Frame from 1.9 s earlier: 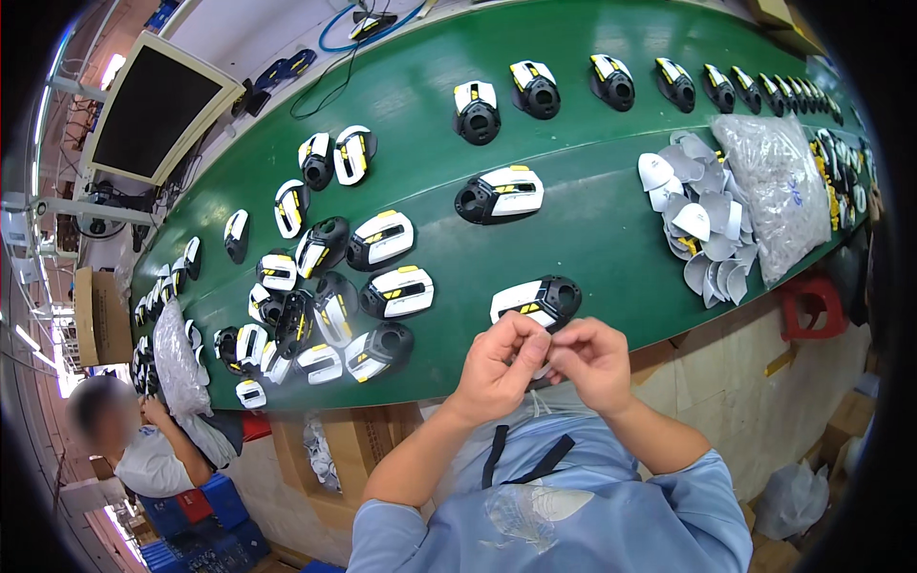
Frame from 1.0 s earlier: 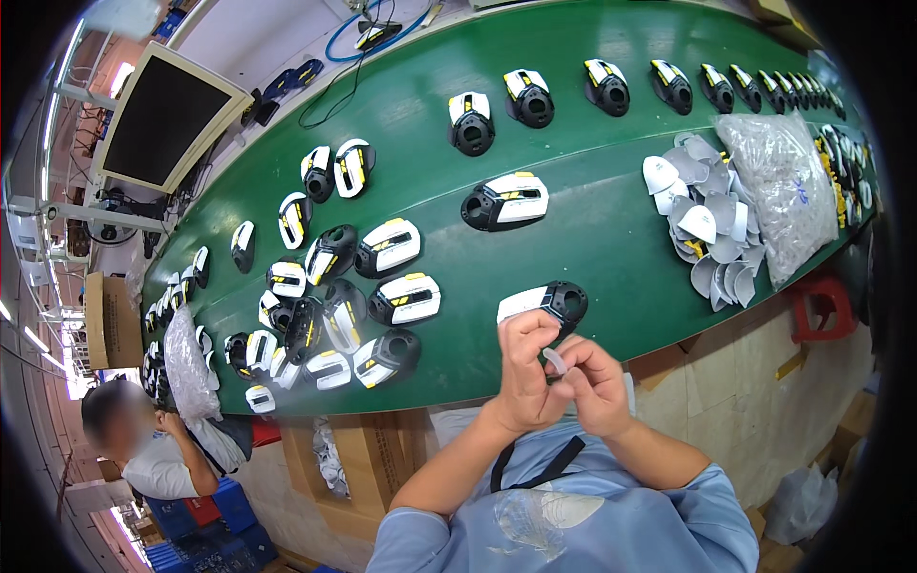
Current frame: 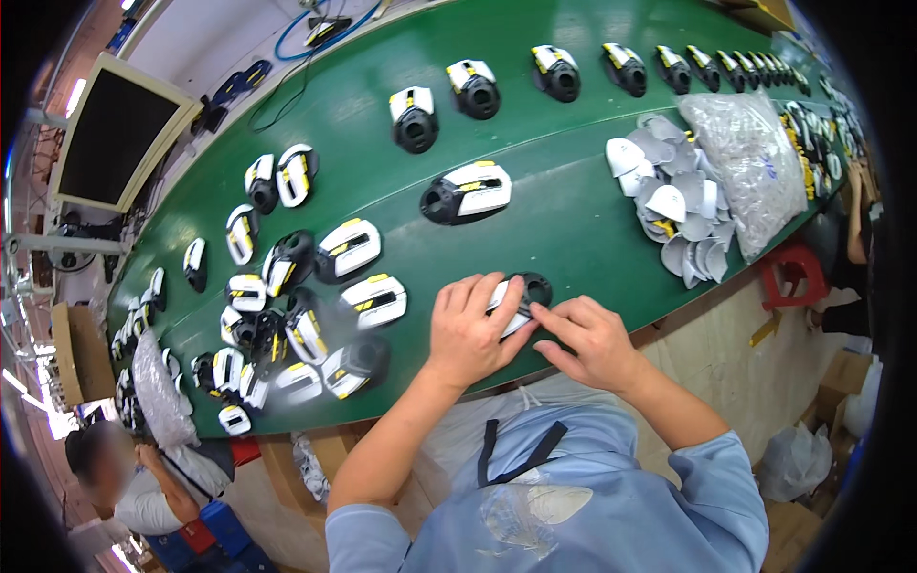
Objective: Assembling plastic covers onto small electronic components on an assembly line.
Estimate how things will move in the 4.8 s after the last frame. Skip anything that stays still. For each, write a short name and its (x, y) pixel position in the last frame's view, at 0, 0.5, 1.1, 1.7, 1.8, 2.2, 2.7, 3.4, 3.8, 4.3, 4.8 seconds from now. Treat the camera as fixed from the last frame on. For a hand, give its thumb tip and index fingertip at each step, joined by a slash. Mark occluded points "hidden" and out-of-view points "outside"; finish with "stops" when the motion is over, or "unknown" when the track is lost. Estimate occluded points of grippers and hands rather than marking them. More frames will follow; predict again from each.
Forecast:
black and white mouse shell: (513, 304) (510, 304) (511, 305) (506, 306) (506, 308) (509, 310) (503, 315) (503, 315) (499, 311) (501, 326) (497, 312)
white plastic cover: (665, 203) (665, 203) (668, 202) (530, 295) (533, 299) (546, 299) (538, 306) (534, 307) (529, 300) hidden hidden
left hand: (523, 321)/(517, 280) (520, 320)/(508, 278) (520, 319)/(506, 275) (522, 325)/(509, 270) (522, 327)/(511, 272) (525, 330)/(517, 272) (534, 336)/(518, 275) (538, 327)/(525, 288) (534, 326)/(523, 285) (535, 320)/(518, 271) (534, 328)/(513, 278)
right hand: (541, 345)/(531, 310) (635, 239)/(639, 202) (688, 221)/(680, 199) (543, 306)/(536, 273) (546, 315)/(532, 278) (552, 324)/(535, 275) (556, 327)/(538, 285) (555, 319)/(551, 291) (571, 264)/(570, 310) (457, 294)/(458, 216) (537, 322)/(526, 302)

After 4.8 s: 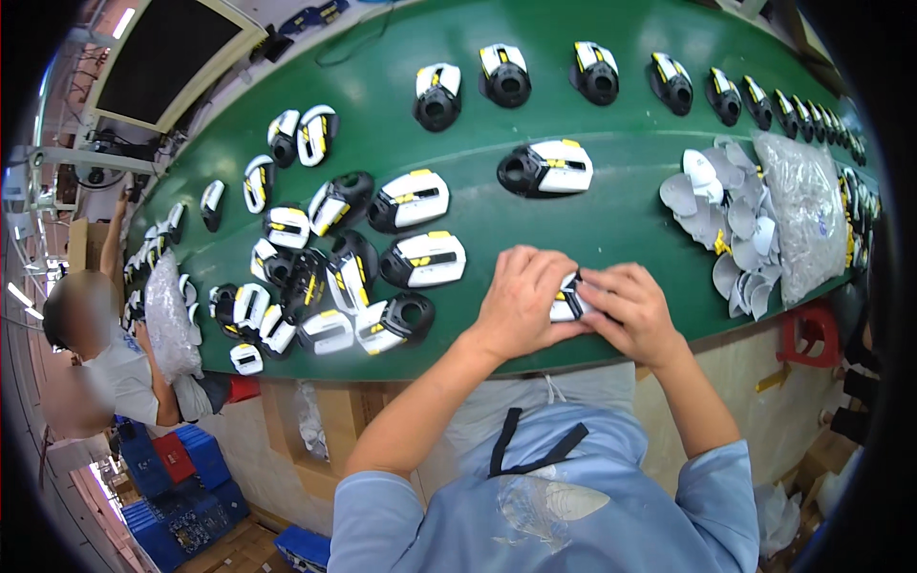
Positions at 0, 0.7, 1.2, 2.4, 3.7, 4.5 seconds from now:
black and white mouse shell: (565, 297) (396, 104) (307, 155) stops
black and white mouse shell: (437, 97) (437, 97) (473, 103) (572, 292) (561, 289) (559, 297)
left hand: (579, 320)/(572, 266) (419, 102)/(391, 77) (484, 153)/(460, 153) (584, 307)/(573, 253) (573, 310)/(556, 247) (570, 319)/(559, 245)
right hand: (585, 315)/(581, 293) (571, 319)/(570, 293) (730, 268)/(738, 259) (623, 300)/(624, 291) (656, 183)/(655, 170) (590, 319)/(583, 275)

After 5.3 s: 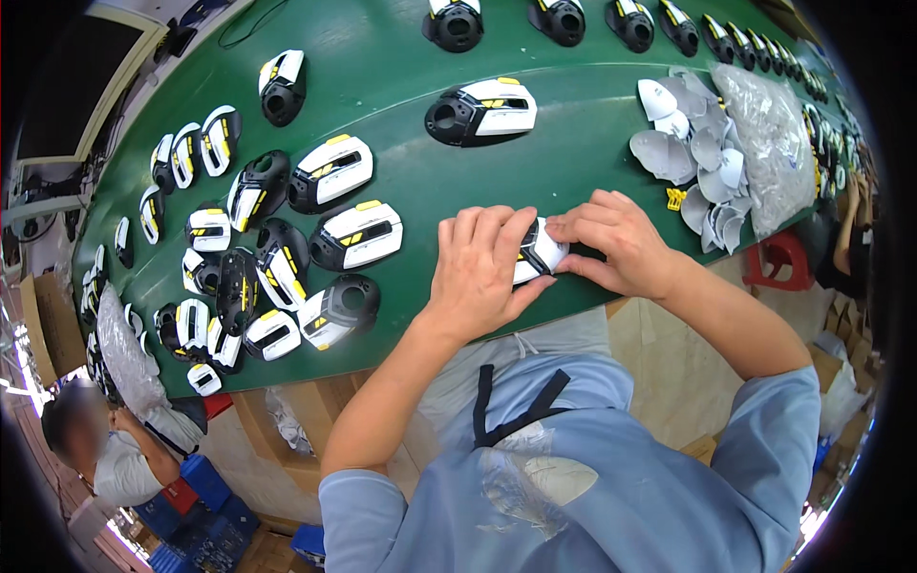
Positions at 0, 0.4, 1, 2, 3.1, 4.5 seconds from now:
black and white mouse shell: (527, 249) (521, 245) (517, 244) (282, 86) stops
black and white mouse shell: (453, 21) (453, 21) (453, 21) (393, 17) (496, 235) (495, 245)
left hand: (540, 276)/(530, 206) (548, 269)/(538, 226) (543, 268)/(542, 221) (411, 47)/(393, 42) (524, 285)/(520, 207) (513, 268)/(510, 226)
right hand: (569, 266)/(557, 234) (570, 250)/(567, 230) (644, 193)/(616, 233) (722, 201)/(725, 206) (799, 156)/(795, 141) (549, 287)/(525, 248)

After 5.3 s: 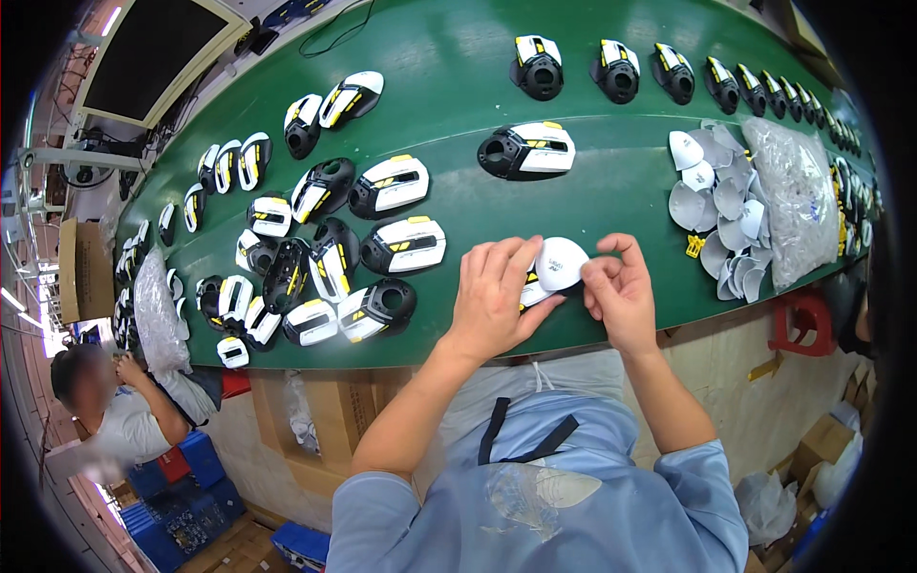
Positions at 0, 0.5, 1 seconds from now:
white plastic cover: (562, 262) (600, 225) (588, 250)
right hand: (589, 262)/(589, 248) (609, 254)/(609, 227) (608, 247)/(595, 226)

